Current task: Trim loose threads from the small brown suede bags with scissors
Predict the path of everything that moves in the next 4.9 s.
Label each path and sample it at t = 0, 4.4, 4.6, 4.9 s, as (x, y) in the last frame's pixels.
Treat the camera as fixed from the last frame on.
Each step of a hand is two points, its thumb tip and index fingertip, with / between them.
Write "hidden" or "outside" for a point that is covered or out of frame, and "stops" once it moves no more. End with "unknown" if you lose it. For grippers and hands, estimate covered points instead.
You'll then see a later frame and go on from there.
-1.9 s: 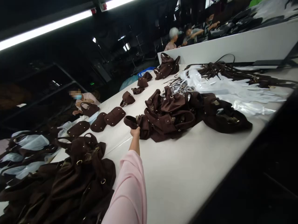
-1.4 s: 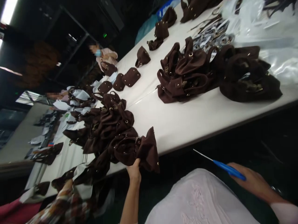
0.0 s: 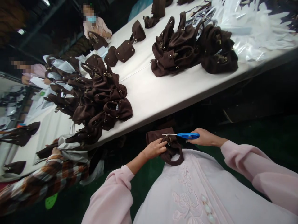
small brown suede bag: (170, 63) (168, 81) (162, 98) (158, 108)
left hand: (164, 148)/(164, 151) (166, 75)/(163, 73) (157, 94)/(155, 93) (152, 107)/(151, 105)

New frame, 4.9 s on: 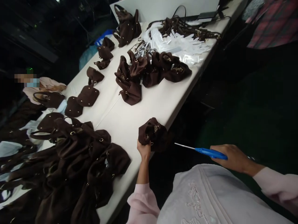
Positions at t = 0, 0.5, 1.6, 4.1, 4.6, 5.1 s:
blue-handled scissors: (206, 152) (215, 138) (220, 124) hidden hidden hidden
small brown suede bag: (155, 135) (170, 149) (187, 154) hidden hidden hidden
small brown suede bag: (130, 91) (130, 91) (130, 91) (130, 91) (138, 94) (157, 154)
left hand: (149, 140)/(146, 138) (164, 154)/(165, 154) (194, 163)/(200, 161) (125, 95)/(119, 96) (134, 92)/(131, 92) (147, 156)/(144, 159)
right hand: (212, 155)/(216, 158) (220, 146)/(225, 150) (225, 127)/(227, 128) unknown

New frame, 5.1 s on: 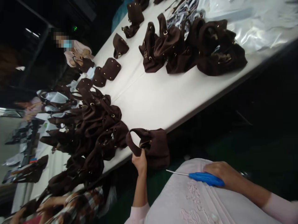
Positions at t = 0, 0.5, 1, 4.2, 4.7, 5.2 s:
blue-handled scissors: hidden (212, 177) (207, 188) hidden hidden (229, 127)
small brown suede bag: (153, 148) (153, 174) (163, 159) hidden hidden hidden
small brown suede bag: (167, 44) (167, 44) (167, 44) (164, 43) (153, 74) (156, 111)
left hand: (142, 146)/(139, 146) (144, 172)/(140, 170) (154, 158)/(153, 159) (159, 43)/(163, 51) (153, 71)/(150, 71) (157, 118)/(145, 110)

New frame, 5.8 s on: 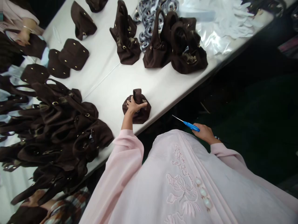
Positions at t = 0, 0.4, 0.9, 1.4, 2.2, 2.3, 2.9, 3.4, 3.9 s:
blue-handled scissors: (189, 125) (188, 124) (188, 140) (186, 142) (177, 152) (170, 151) (179, 148) (196, 141) (185, 155)
small brown suede bag: (137, 108) (138, 107) (145, 129) (145, 147) (137, 172) (137, 169) (153, 162) (154, 148) (138, 141)
left hand: (146, 105)/(133, 96) (142, 101)/(134, 97) (141, 127)/(139, 127) (140, 144)/(138, 144) (147, 179)/(151, 180) (149, 178)/(151, 180) (162, 173)/(163, 172) (155, 155)/(155, 154) (130, 145)/(127, 146)
right hand: (194, 130)/(195, 131) (193, 128)/(193, 128) (194, 141)/(193, 141) (191, 149)/(197, 151) (183, 158)/(188, 157) (178, 159)/(183, 157) (183, 156)/(188, 156) (200, 147)/(205, 149) (190, 153)/(195, 155)

